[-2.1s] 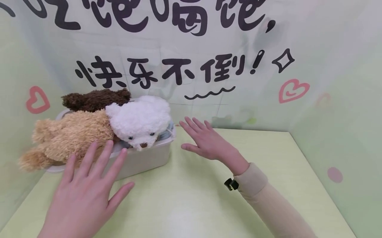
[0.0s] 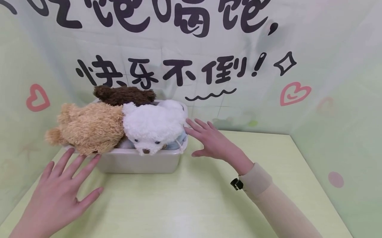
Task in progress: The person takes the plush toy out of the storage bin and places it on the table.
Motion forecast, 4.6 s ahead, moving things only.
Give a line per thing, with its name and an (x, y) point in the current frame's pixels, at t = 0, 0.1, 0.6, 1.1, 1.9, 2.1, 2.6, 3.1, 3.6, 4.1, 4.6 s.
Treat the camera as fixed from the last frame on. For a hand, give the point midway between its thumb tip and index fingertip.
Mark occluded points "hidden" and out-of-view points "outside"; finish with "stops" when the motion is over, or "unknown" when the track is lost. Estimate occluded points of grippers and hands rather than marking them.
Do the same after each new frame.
white plastic storage bin: (133, 156) (135, 156) (141, 158) stops
white teddy bear in blue hoodie: (154, 128) (154, 128) (154, 128) (154, 128) (154, 128) (161, 130) (162, 128) (163, 127) (164, 126) (168, 124) (171, 118)
left hand: (97, 172) (100, 173) (109, 173) (96, 171) (91, 164) (92, 165) (92, 165) (96, 169) stops
right hand: (183, 142) (186, 143) (194, 143) (195, 135) (156, 139) (159, 137) (162, 131) (164, 130) (168, 126) (170, 123) (173, 115)

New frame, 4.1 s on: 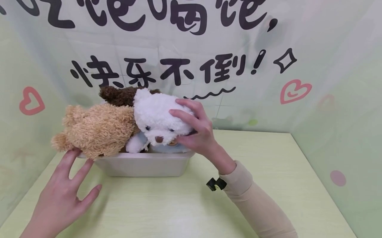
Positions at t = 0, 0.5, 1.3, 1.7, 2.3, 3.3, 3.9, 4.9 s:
white teddy bear in blue hoodie: (161, 123) (164, 116) (175, 106) (183, 99) (201, 92) (236, 97) (249, 104) (249, 113)
right hand: (166, 123) (170, 114) (187, 99) (199, 89) (217, 76) (258, 80) (268, 88) (265, 96)

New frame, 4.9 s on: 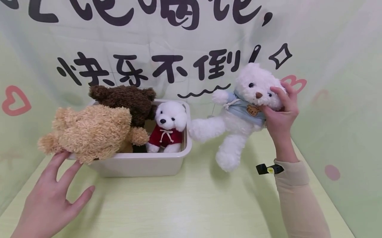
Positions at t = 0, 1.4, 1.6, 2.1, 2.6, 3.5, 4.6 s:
white teddy bear in blue hoodie: (244, 112) (213, 139) (213, 139) (213, 139) (213, 140) (209, 134) (209, 134)
right hand: (261, 95) (213, 119) (212, 118) (208, 118) (209, 119) (210, 120) (193, 113)

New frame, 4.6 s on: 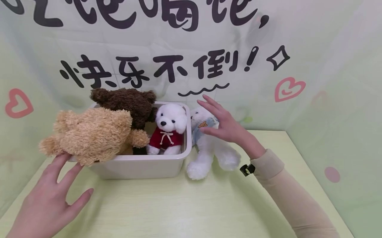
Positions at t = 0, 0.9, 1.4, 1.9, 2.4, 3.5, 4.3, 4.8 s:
tan teddy bear: (94, 136) (94, 136) (94, 136) (84, 139) (83, 138) (98, 126) (123, 113) (163, 105)
right hand: (193, 115) (131, 123) (91, 148) (82, 155) (83, 151) (101, 131) (129, 117) (174, 92)

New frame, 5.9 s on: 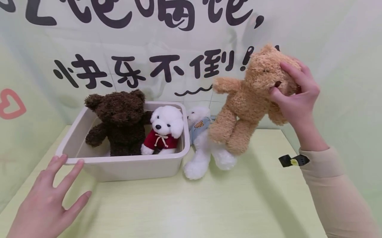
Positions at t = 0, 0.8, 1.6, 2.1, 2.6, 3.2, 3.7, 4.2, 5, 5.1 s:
tan teddy bear: (254, 99) (278, 114) (256, 140) (250, 139) (249, 140) (247, 139) (245, 136) stops
right hand: (272, 74) (289, 91) (249, 115) (243, 114) (240, 115) (233, 114) (236, 112) (218, 108) (157, 120) (154, 121)

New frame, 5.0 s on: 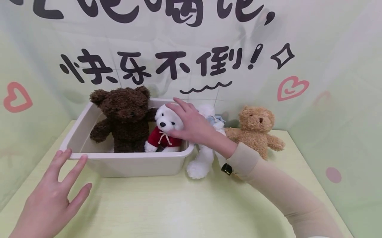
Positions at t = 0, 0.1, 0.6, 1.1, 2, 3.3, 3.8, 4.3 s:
white plush dog in red shirt: (165, 129) (165, 129) (161, 131) (161, 132) (168, 118) (228, 118) (246, 124) (244, 136)
right hand: (162, 118) (159, 118) (151, 124) (152, 128) (163, 111) (226, 104) (244, 111) (243, 123)

